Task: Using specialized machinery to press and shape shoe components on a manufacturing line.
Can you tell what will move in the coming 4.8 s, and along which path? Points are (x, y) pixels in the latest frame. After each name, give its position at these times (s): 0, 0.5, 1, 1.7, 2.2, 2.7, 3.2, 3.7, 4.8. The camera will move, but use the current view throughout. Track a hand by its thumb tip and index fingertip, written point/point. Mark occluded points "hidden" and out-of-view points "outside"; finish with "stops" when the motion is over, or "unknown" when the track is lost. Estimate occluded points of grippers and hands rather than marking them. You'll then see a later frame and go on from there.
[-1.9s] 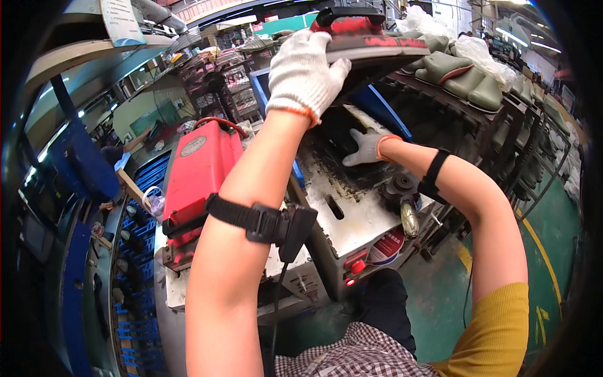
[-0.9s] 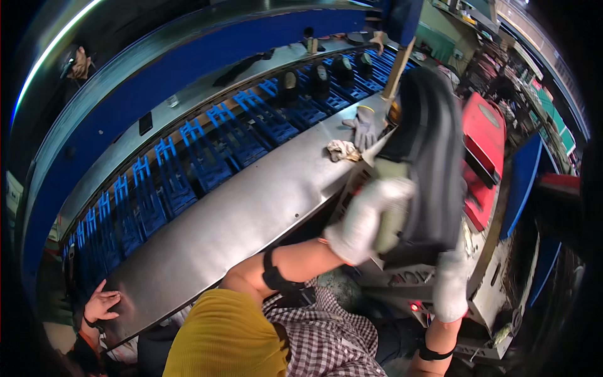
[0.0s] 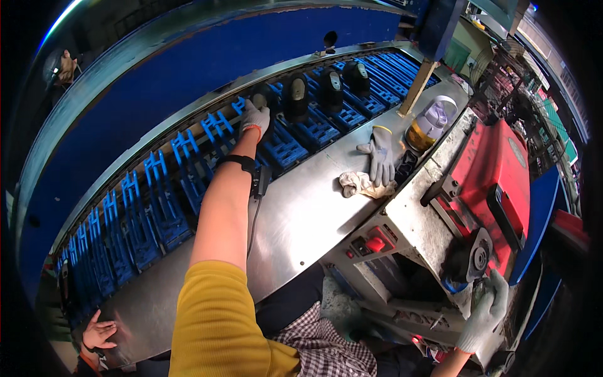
left hand: (269, 108)/(244, 99) (304, 207)/(298, 179) (300, 205)/(293, 183) (209, 255)/(193, 234) (277, 190)/(271, 184) (282, 173)/(277, 177) (282, 174)/(277, 175) stops
right hand: (489, 296)/(493, 273) (472, 277)/(487, 242) (471, 264)/(486, 233) (474, 259)/(484, 229) (477, 261)/(485, 232) (479, 264)/(486, 233) (481, 265)/(487, 234) (480, 266)/(486, 236) (470, 278)/(476, 249)

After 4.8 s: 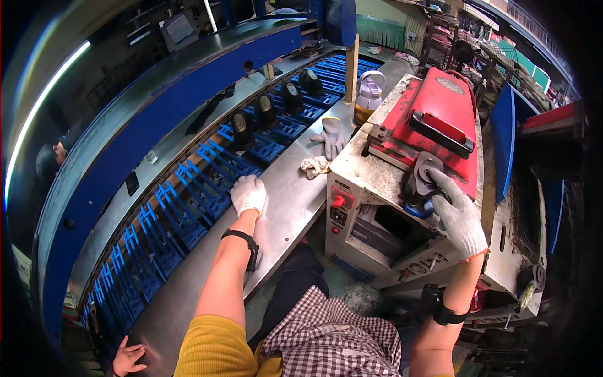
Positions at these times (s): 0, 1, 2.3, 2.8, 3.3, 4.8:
red press lid with black handle and chipped edge: (556, 127) (556, 127) (556, 127) (556, 127) (556, 127) (565, 157)
black shoe on green last: hidden hidden (152, 229) (154, 230) (151, 238) (526, 196)
left hand: (258, 179)/(256, 180) (256, 181)/(251, 175) (272, 190)/(251, 170) (132, 219)/(136, 239) (138, 235)/(148, 229) unknown
right hand: (436, 201)/(431, 174) (431, 200)/(428, 174) (444, 190)/(439, 167) (455, 200)/(455, 199) (443, 197)/(442, 170) (521, 199)/(531, 187)

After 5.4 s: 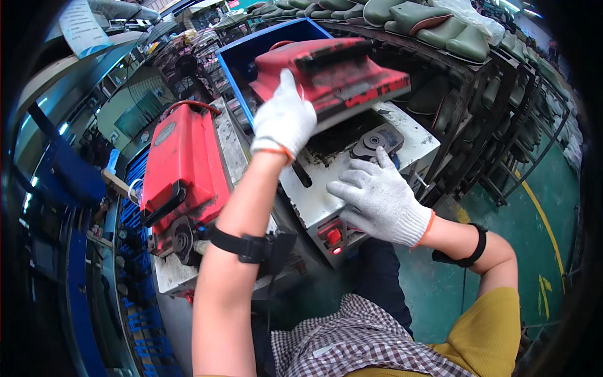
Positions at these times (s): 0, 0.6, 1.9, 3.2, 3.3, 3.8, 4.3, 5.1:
red press lid with black handle and chipped edge: (325, 75) (315, 90) (307, 90) stops
cam latch with tape-wrapped lever: (377, 151) (387, 140) hidden hidden hidden hidden hidden hidden
left hand: (298, 102)/(280, 78) (314, 142)/(298, 116) (186, 199)/(201, 196) (177, 198)/(190, 204) (177, 200)/(189, 205) (178, 200)/(188, 206) (169, 204)/(181, 211) (180, 199)/(188, 206)
right hand: (348, 215)/(337, 186) (426, 133)/(417, 119) (222, 228)/(201, 209) stops

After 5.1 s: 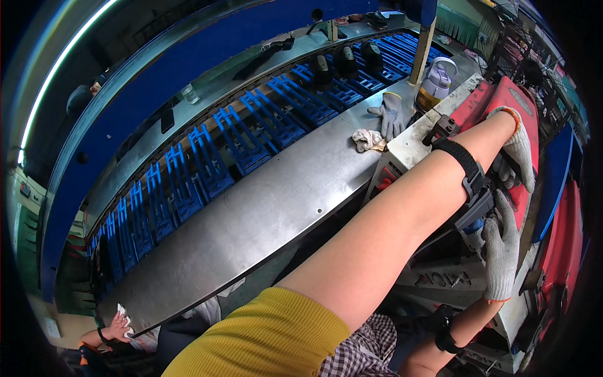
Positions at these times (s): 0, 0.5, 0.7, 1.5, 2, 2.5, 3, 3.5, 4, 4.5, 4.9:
red press lid with black handle: (509, 124) (509, 124) (509, 124) (509, 124) (521, 139) (537, 125) (540, 66) stops
cam latch with tape-wrapped lever and blue base: (490, 200) (490, 200) (490, 200) (490, 200) (470, 190) stops
black shoe on green last: hidden hidden hidden hidden hidden (509, 156) (519, 141) (382, 108) (299, 83) stops
left hand: (530, 187)/(512, 184) (529, 186)/(511, 181) (529, 187)/(511, 182) (529, 189)/(511, 183) (518, 195)/(504, 181) (550, 114)/(555, 95) (524, 127)/(520, 80) (359, 98)/(384, 90) (304, 86)/(291, 75) (300, 143)/(287, 123) (155, 181)/(150, 184)
right hand: (491, 223)/(499, 195) (492, 223)/(500, 194) (492, 224)/(500, 194) (493, 222)/(500, 195) (394, 217)/(420, 187) (494, 191)/(495, 170) (517, 129)/(513, 128) (476, 165)/(484, 125) (514, 249)/(526, 234) (508, 233)/(516, 219) (508, 225)/(514, 211)

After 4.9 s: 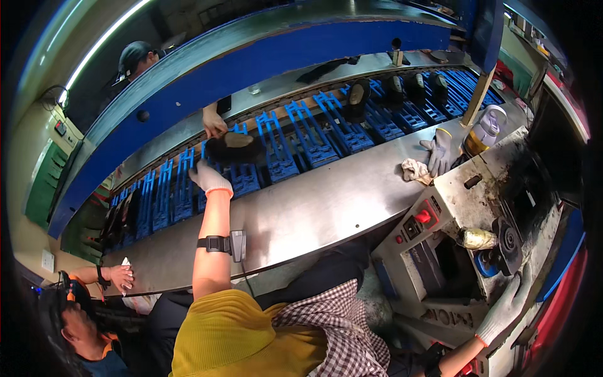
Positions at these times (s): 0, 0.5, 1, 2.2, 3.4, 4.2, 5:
red press lid with black handle: (563, 113) (563, 113) (563, 113) hidden (542, 194) stops
black shoe on green last: (234, 147) (237, 145) (244, 150) (534, 191) hidden hidden hidden
left hand: (202, 158)/(195, 160) (238, 129)/(233, 139) (229, 145)/(242, 144) unknown
right hand: (519, 279)/(528, 267) (519, 281)/(527, 272) (517, 281)/(523, 268) (527, 177)/(538, 181) (483, 242)/(472, 210) unknown

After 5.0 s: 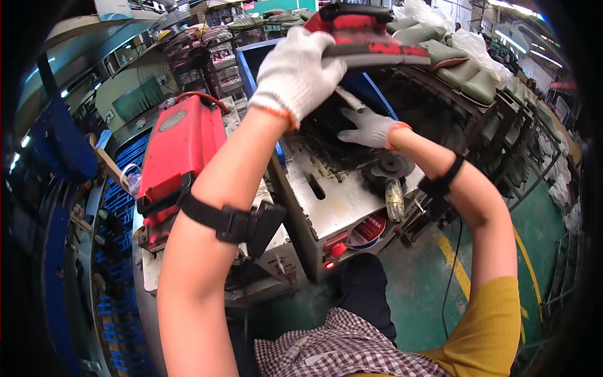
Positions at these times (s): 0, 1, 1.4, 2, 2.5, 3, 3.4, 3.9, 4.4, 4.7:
red press lid with black handle and chipped edge: (363, 42) (253, 69) (253, 69) (253, 69) (253, 69) (253, 69) (253, 69) (253, 69) hidden hidden
black shoe on green last: (334, 127) (137, 291) (115, 321) (106, 316) stops
left hand: (340, 64)/(329, 44) (160, 298)/(168, 283) (115, 306)/(118, 305) (124, 307)/(107, 308) (153, 311)/(143, 307) (150, 313)/(143, 309) (150, 312)/(143, 309) (150, 313)/(140, 316) (147, 310)/(140, 316) (149, 315)/(141, 321)
right hand: (340, 139)/(342, 107) (230, 261)/(205, 214) (219, 236)/(196, 215) (224, 234)/(206, 214) (216, 238)/(199, 216) (213, 239)/(196, 217) (214, 238)/(198, 216) (216, 237)/(200, 215) (222, 228)/(205, 208) (220, 227)/(207, 206)

